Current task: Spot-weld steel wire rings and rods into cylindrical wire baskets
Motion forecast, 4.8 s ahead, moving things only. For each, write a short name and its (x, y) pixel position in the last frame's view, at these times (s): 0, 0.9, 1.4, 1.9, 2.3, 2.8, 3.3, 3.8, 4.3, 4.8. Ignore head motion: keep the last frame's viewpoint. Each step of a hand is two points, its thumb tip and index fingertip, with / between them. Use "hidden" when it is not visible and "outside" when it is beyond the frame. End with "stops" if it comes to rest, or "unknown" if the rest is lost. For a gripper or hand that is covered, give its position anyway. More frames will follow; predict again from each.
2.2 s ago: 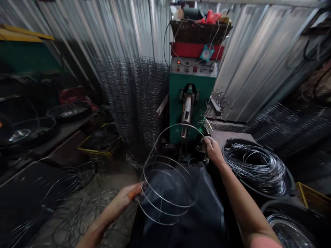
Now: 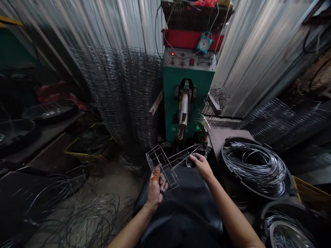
wire basket frame with loop handle: (168, 166) (169, 168) (166, 164) (165, 162) (165, 163) (165, 165) (164, 162) stops
left hand: (159, 168)/(162, 165) (160, 174)/(162, 169) (158, 171)/(160, 166) (157, 168)/(159, 163) (154, 165)/(146, 160) (180, 156)/(176, 152) (182, 150)/(179, 148) (182, 144)/(180, 143) (180, 144)/(177, 144) (178, 142)/(173, 142)
right hand: (190, 155)/(190, 159) (190, 156)/(191, 163) (188, 152)/(188, 159) (187, 150)/(188, 157) (186, 150)/(187, 157) (183, 150)/(183, 155) (183, 145)/(183, 150) (183, 140)/(182, 144) (181, 161)/(178, 160) (178, 165)/(176, 169)

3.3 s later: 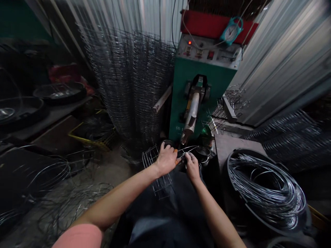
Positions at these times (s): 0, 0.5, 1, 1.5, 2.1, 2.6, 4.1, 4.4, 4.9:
wire basket frame with loop handle: (161, 169) (161, 163) (163, 167) (163, 166) (162, 164) (162, 162) (164, 171) (167, 185) (177, 187)
left hand: (183, 158)/(180, 155) (184, 151)/(182, 149) (183, 150)/(179, 150) (180, 148)/(175, 146) (156, 165)/(147, 148) (154, 171)/(149, 161) (147, 208)/(155, 197) (143, 214)/(150, 207) unknown
right hand: (186, 153)/(184, 158) (186, 147)/(185, 151) (180, 172)/(177, 169) (176, 177)/(173, 179) (174, 175)/(171, 177) (171, 174)/(169, 175) (171, 190)/(166, 194) (165, 206)/(160, 209) (192, 183)/(186, 181)

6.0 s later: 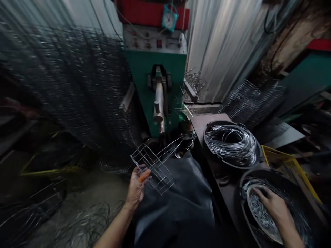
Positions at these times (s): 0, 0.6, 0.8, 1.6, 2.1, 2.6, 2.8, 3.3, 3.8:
wire basket frame with loop handle: (154, 166) (149, 174) (150, 173) (150, 172) (149, 163) (148, 160) (148, 159) (144, 158) (144, 157)
left hand: (149, 172)/(143, 166) (139, 184)/(138, 177) (140, 184)/(139, 177) (165, 153)/(162, 149) (163, 144)/(162, 142) (162, 139)/(161, 139) (162, 138)/(160, 138) (162, 137)/(161, 138) (159, 136)/(156, 137)
right hand: (253, 188)/(253, 189) (169, 149)/(170, 155) (168, 149)/(170, 156) (168, 145)/(170, 151) (166, 137)/(167, 143) (164, 133)/(165, 138) (164, 132)/(164, 136) (164, 161)/(161, 161) (162, 161)/(159, 164)

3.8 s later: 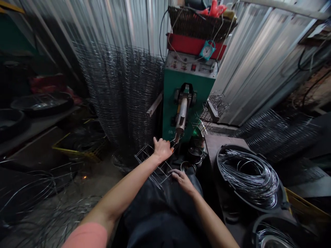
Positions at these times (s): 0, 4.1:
left hand: (174, 147)/(171, 147) (118, 148)/(117, 152)

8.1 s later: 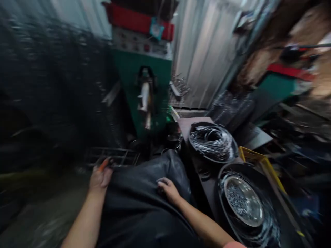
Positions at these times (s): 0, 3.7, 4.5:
curved wire basket frame: (112, 158) (139, 156) (126, 160)
steel wire loop: hidden (213, 116) (147, 143)
left hand: (106, 159)/(104, 158) (138, 156)/(137, 157) (107, 143)/(122, 152)
right hand: (156, 184)/(156, 184) (228, 113)/(227, 112) (166, 137)/(165, 138)

